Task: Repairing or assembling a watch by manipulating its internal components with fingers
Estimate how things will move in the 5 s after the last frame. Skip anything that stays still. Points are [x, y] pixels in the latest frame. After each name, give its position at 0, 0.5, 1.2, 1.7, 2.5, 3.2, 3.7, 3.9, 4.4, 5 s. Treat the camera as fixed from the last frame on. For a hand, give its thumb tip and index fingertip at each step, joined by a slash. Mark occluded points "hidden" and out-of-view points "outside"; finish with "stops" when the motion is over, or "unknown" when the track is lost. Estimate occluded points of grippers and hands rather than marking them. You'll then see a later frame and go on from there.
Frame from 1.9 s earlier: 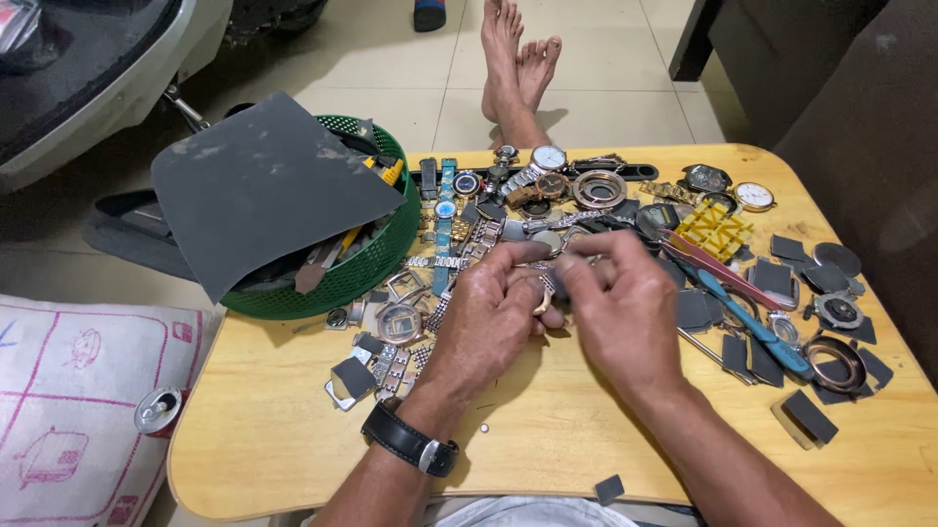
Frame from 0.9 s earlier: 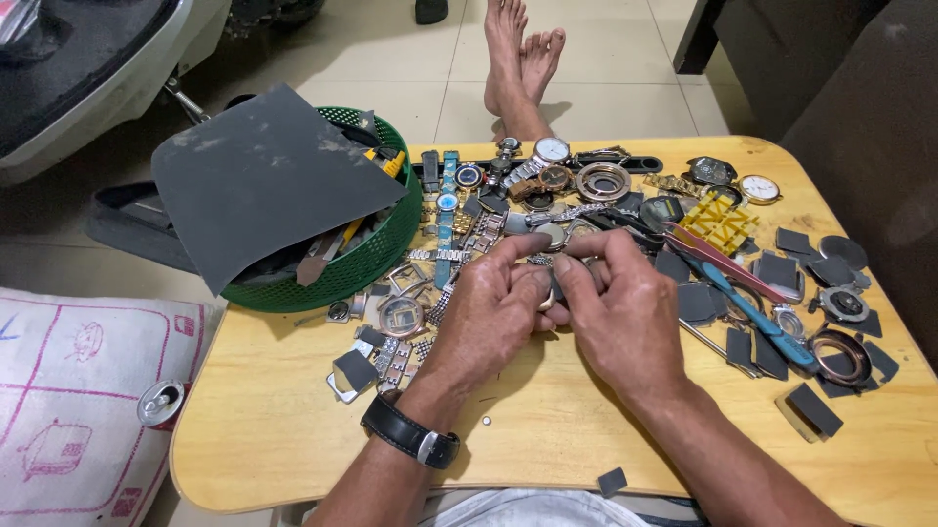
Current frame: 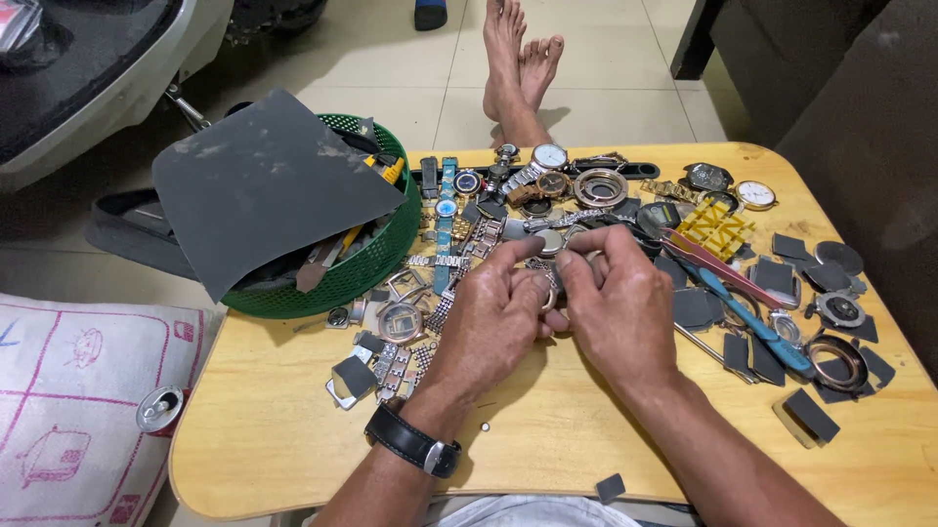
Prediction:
small dark sandpaper piece: [560, 283] [561, 278] [564, 278] [567, 270] [545, 293] [568, 276] [595, 266] [586, 271] [592, 278] [595, 268]
left hand: [537, 283]/[537, 245] [535, 278]/[537, 245] [529, 278]/[531, 242] [534, 281]/[538, 243] [528, 286]/[541, 248] [528, 296]/[533, 232] [541, 292]/[534, 236] [543, 291]/[537, 238] [549, 291]/[536, 236] [557, 302]/[573, 276]
right hand: [570, 261]/[575, 249] [572, 257]/[576, 247] [574, 257]/[577, 249] [578, 248]/[579, 239] [554, 272]/[555, 255] [547, 275]/[560, 254] [569, 266]/[586, 231] [560, 268]/[577, 234] [565, 272]/[580, 235] [558, 263]/[572, 239]

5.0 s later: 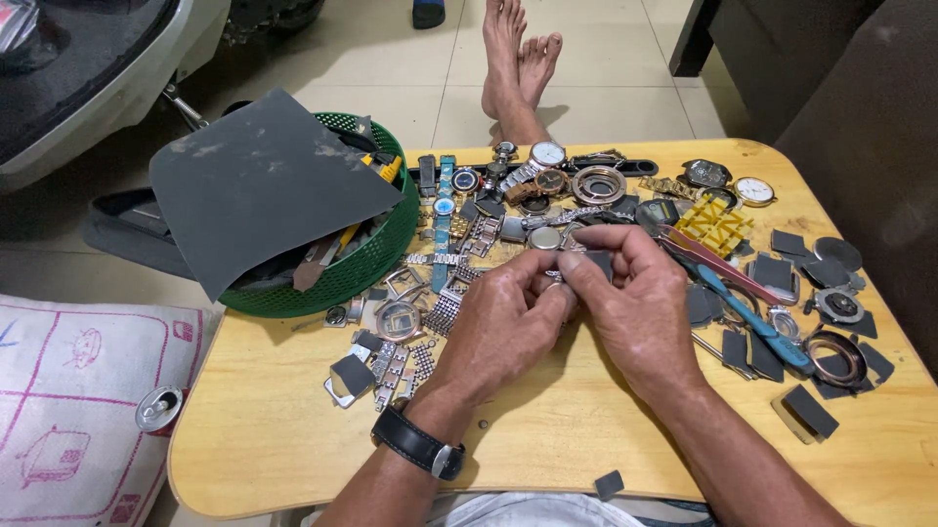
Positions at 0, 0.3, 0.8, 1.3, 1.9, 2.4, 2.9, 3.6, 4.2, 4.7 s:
metal link-band watch: [563, 285] [578, 302] [573, 317] [563, 286] [564, 290] [560, 294] [564, 293] [553, 300] [561, 303] [555, 283]
small dark sandpaper piece: [596, 265] [610, 255] [556, 263] [567, 283] [570, 286] [565, 283] [568, 274] [557, 275] [561, 266] [565, 269]
left hand: [558, 299]/[575, 274] [581, 302]/[580, 270] [570, 293]/[573, 276] [551, 275]/[570, 292] [554, 272]/[579, 288] [545, 266]/[568, 286] [548, 277]/[574, 287] [537, 268]/[564, 282] [551, 280]/[574, 290] [537, 271]/[566, 286]
right hand: [559, 261]/[574, 236] [585, 241]/[597, 226] [574, 251]/[570, 243] [566, 246]/[577, 246] [570, 255]/[582, 262] [569, 255]/[581, 262] [570, 249]/[582, 256] [563, 255]/[576, 261] [573, 247]/[581, 252] [579, 248]/[584, 254]

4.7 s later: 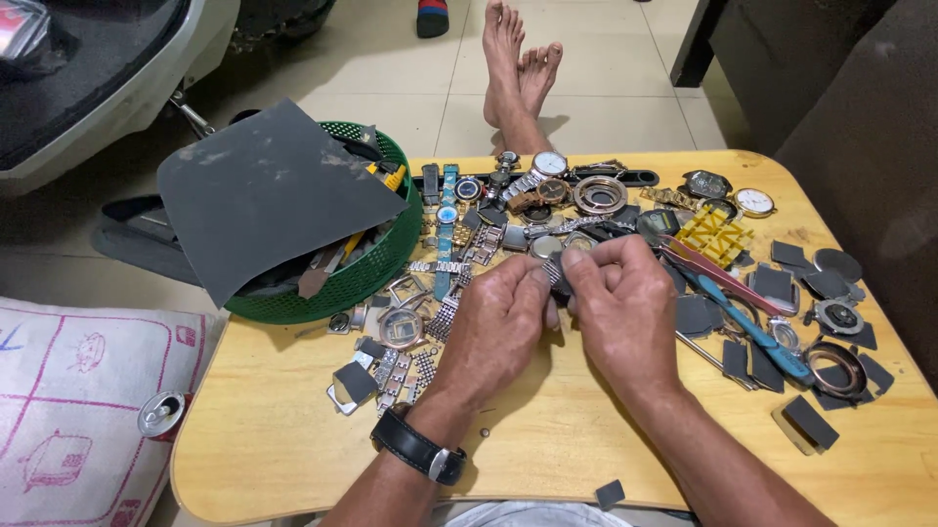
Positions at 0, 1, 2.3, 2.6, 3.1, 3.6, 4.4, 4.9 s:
metal link-band watch: [553, 290] [563, 307] [555, 295] [554, 316] [555, 295] [553, 290] [551, 304] [546, 294]
left hand: [535, 278]/[563, 292] [554, 290]/[580, 291] [544, 282]/[569, 302] [544, 301]/[574, 299] [546, 287]/[571, 293] [536, 279]/[555, 297] [547, 291]/[566, 295] [535, 276]/[551, 283]

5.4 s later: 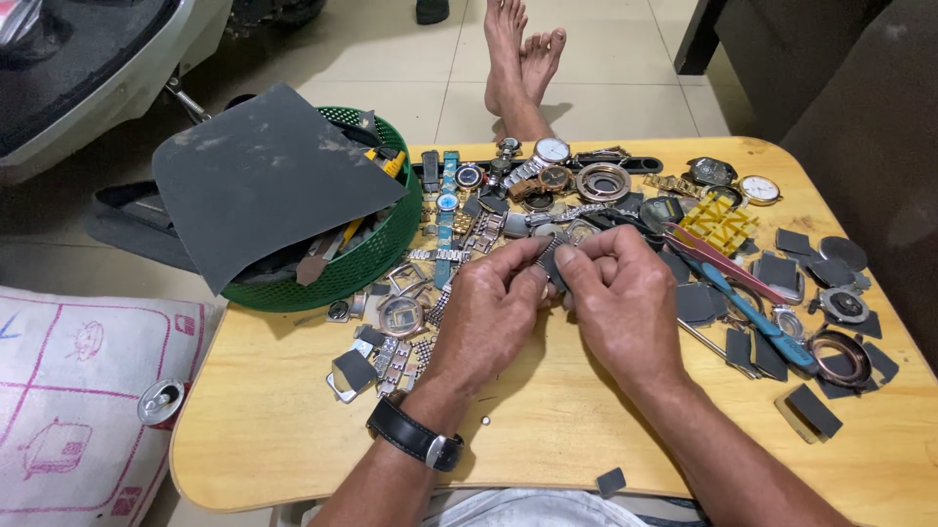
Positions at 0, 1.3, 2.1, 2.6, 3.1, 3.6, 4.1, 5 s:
metal link-band watch: [550, 290] [551, 296] [554, 297] [556, 279] [556, 282] [547, 291] [553, 294] [565, 303]
left hand: [531, 269]/[548, 252] [536, 280]/[545, 240] [542, 279]/[563, 281] [545, 281]/[566, 284] [543, 283]/[565, 280] [533, 260]/[552, 272] [542, 268]/[560, 286] [553, 272]/[565, 285]
right hand: [566, 256]/[575, 258] [569, 256]/[579, 250] [569, 256]/[569, 243] [578, 247]/[572, 230] [577, 249]/[578, 238] [568, 250]/[568, 239] [578, 251]/[576, 245] [575, 255]/[576, 246]

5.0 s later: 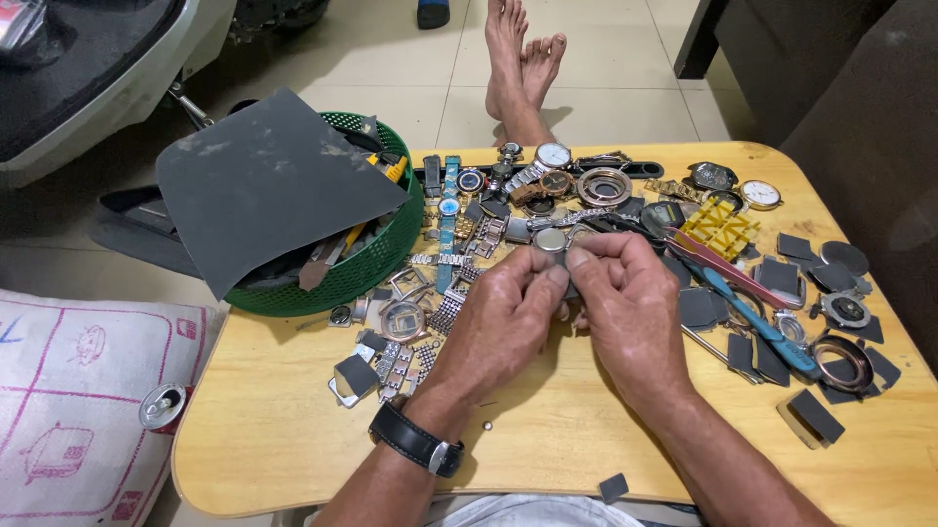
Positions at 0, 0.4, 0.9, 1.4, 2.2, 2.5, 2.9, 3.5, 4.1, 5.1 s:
metal link-band watch: [569, 305] [566, 300] [566, 286] [559, 284] [560, 291] [562, 282] [564, 299] [562, 297] [555, 304] [567, 299]

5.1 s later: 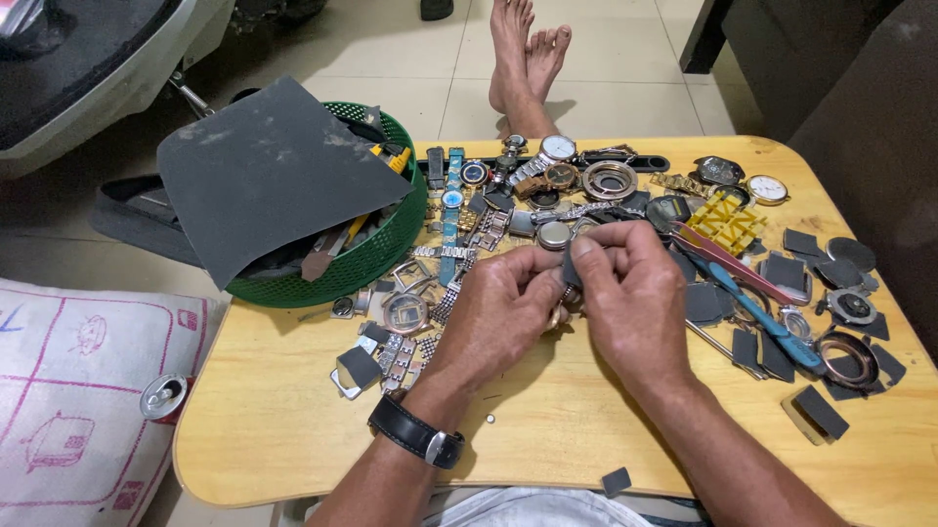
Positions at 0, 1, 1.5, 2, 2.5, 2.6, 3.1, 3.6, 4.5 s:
small dark sandpaper piece: [570, 268] [567, 277] [569, 275] [558, 281] [552, 283] [556, 273] [552, 271] [562, 268] [568, 274]
left hand: [556, 280]/[571, 274] [543, 275]/[562, 274] [543, 265]/[562, 277] [550, 269]/[559, 248] [560, 266]/[544, 233] [555, 274]/[542, 234] [563, 271]/[542, 243] [562, 288]/[569, 284] [561, 309]/[573, 261]
right hand: [585, 247]/[587, 241] [580, 252]/[582, 248] [577, 244]/[577, 245] [554, 257]/[570, 249] [549, 257]/[561, 254] [552, 248]/[568, 250] [546, 251]/[561, 244] [573, 242]/[583, 242] [576, 244]/[583, 238]

